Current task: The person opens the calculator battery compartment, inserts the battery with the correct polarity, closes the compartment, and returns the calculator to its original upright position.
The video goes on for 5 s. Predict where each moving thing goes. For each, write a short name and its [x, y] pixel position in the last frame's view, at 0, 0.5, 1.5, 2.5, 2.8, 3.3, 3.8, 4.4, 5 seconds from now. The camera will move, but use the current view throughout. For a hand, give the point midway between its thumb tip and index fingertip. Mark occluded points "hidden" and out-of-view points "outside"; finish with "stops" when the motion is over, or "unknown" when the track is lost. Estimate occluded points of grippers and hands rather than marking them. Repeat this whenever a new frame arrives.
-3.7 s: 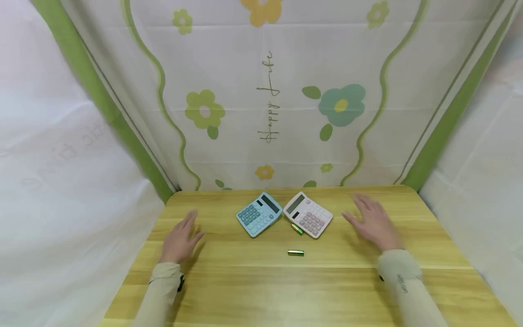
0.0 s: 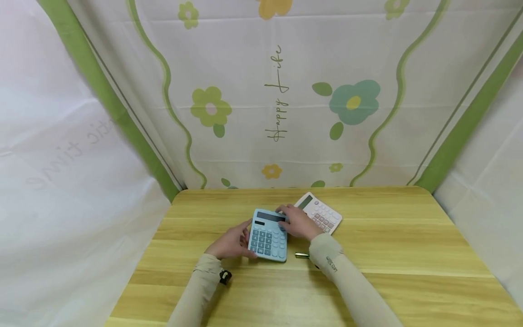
left hand: [255, 238] [256, 236] [266, 231] [273, 231] [275, 235] [274, 237] [271, 237] [268, 240] [268, 241]
right hand: [277, 220] [275, 218] [275, 213] [276, 207] [276, 207] [279, 212] [284, 209] [280, 218] [279, 221]

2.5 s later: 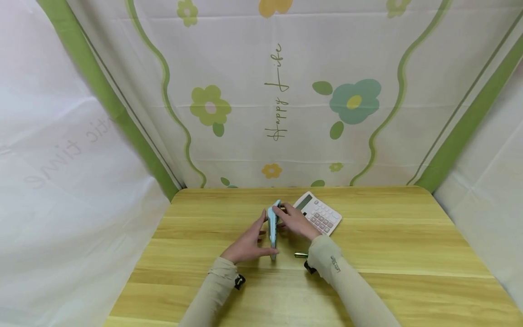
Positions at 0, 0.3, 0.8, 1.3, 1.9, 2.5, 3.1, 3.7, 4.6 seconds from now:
left hand: [272, 230] [275, 234] [273, 237] [271, 237] [268, 239] [267, 240] [267, 240] [266, 240] [262, 238]
right hand: [275, 207] [276, 206] [279, 212] [284, 208] [280, 218] [279, 221] [279, 223] [280, 223] [268, 230]

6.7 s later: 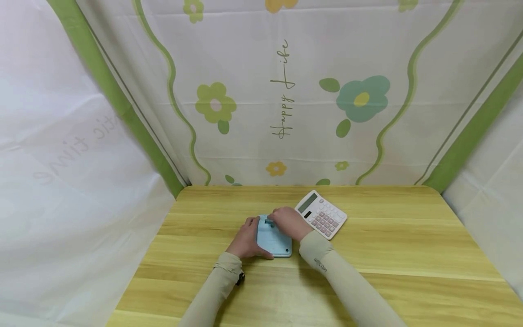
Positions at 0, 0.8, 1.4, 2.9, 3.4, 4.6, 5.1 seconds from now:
light blue battery cover: [270, 217] [281, 214] [308, 219] [327, 248] hidden hidden hidden
green AA battery: [307, 254] [307, 254] [307, 254] [307, 254] [307, 254] [302, 243] [301, 230]
right hand: [271, 224] [281, 216] [309, 219] [329, 250] [317, 246] [299, 248] [296, 233]

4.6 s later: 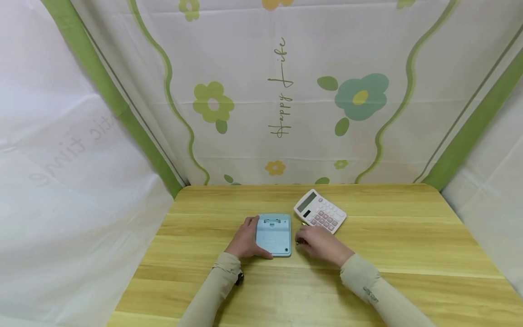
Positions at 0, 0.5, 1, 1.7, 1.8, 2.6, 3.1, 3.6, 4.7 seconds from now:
green AA battery: [301, 243] [300, 229] [301, 227] [293, 216] [290, 215] [272, 213] [268, 217] stops
right hand: [298, 247] [295, 233] [294, 232] [287, 220] [286, 218] [266, 217] [264, 220] stops

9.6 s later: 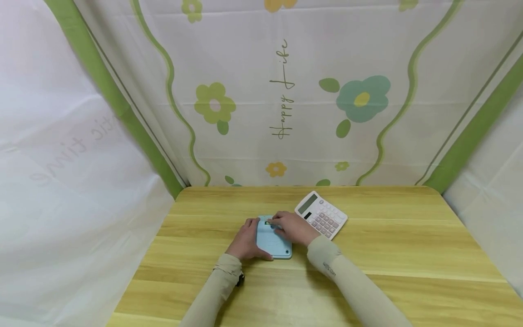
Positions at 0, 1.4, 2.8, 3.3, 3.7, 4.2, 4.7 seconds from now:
light blue battery cover: hidden [328, 250] [322, 249] [313, 238] [302, 232] [283, 229] [270, 224]
right hand: [271, 230] [307, 235] [322, 251] [313, 240] [303, 236] [281, 233] [271, 228]

